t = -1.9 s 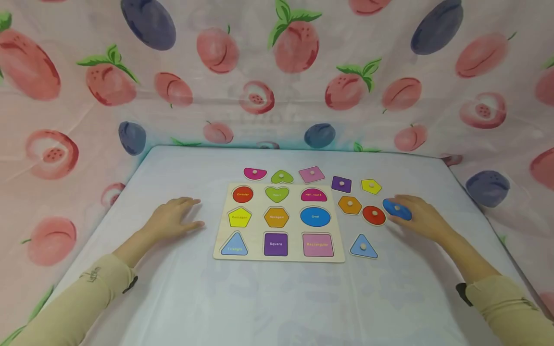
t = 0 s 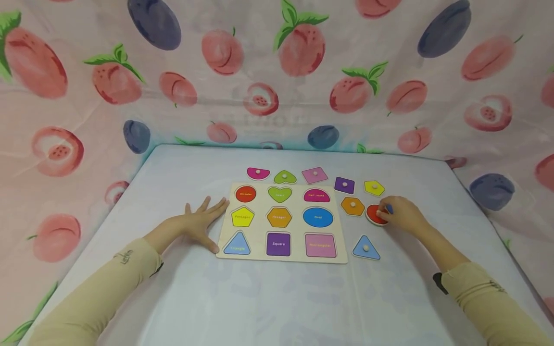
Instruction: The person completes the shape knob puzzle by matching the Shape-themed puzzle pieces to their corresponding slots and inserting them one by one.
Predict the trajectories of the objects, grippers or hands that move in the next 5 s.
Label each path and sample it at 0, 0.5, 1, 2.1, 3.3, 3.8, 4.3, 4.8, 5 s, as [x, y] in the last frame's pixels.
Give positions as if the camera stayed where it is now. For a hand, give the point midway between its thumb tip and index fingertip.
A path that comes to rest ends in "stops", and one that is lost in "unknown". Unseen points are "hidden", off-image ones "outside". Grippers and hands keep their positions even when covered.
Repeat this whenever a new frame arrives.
red circle puzzle piece: [377, 214] [367, 208] [347, 199] [293, 189] [245, 193] stops
right hand: [378, 215] [368, 208] [349, 199] [294, 189] [247, 190] stops

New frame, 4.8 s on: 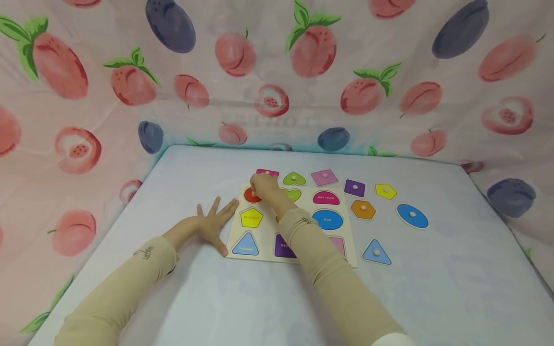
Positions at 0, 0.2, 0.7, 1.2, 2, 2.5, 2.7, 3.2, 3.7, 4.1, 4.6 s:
right hand: [256, 193] [255, 192] [257, 194] [278, 183] [296, 177] [294, 177] [295, 177] [297, 172] [301, 173] [298, 174] [296, 178]

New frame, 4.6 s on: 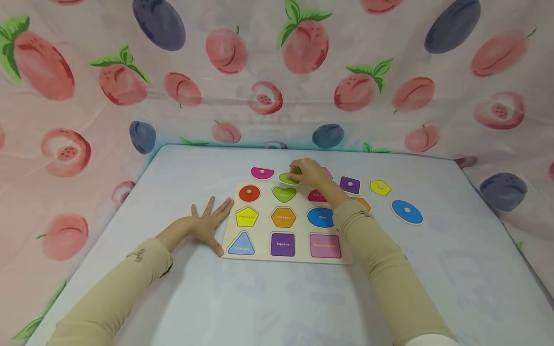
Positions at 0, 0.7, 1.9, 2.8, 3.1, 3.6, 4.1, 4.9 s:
green heart puzzle piece: [290, 178] [284, 190] stops
right hand: [291, 176] [283, 186] [284, 192] [282, 191] [281, 187] [274, 179] [265, 172] [261, 171]

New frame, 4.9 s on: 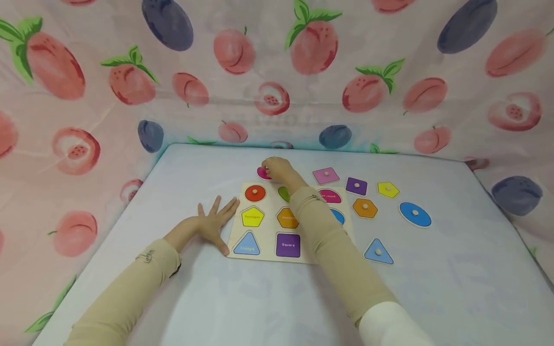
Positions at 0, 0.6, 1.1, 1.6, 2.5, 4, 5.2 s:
magenta semicircle puzzle piece: [267, 173] [267, 173] [266, 172] [269, 173] [280, 174] [304, 174] [326, 193]
right hand: [267, 171] [269, 172] [269, 170] [271, 172] [281, 172] [304, 171] [327, 190]

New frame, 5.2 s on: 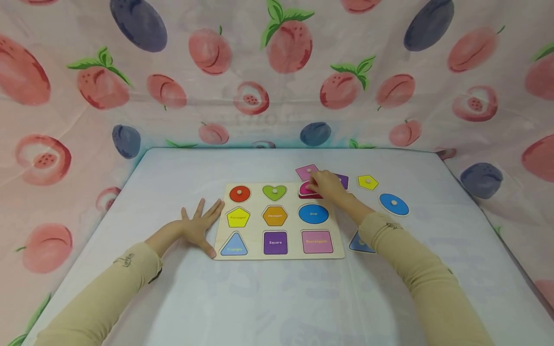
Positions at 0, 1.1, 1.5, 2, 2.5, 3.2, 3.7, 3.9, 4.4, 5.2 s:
right hand: [310, 186] [309, 190] [310, 191] [312, 191] [312, 189] [329, 189] [347, 190] [356, 190] [368, 184] [369, 181]

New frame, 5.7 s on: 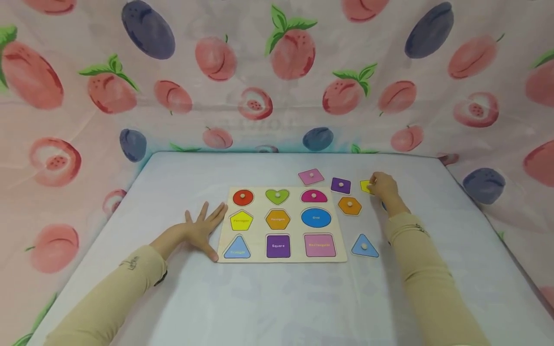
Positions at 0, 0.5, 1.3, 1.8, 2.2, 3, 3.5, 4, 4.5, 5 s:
yellow pentagon puzzle piece: [369, 186] [369, 187] [369, 187] [362, 186] [352, 187] [326, 193] [313, 198] [301, 206] [283, 205] [267, 206]
right hand: [372, 186] [373, 186] [372, 187] [365, 184] [355, 185] [328, 191] [316, 197] [302, 204] [286, 204] [268, 205]

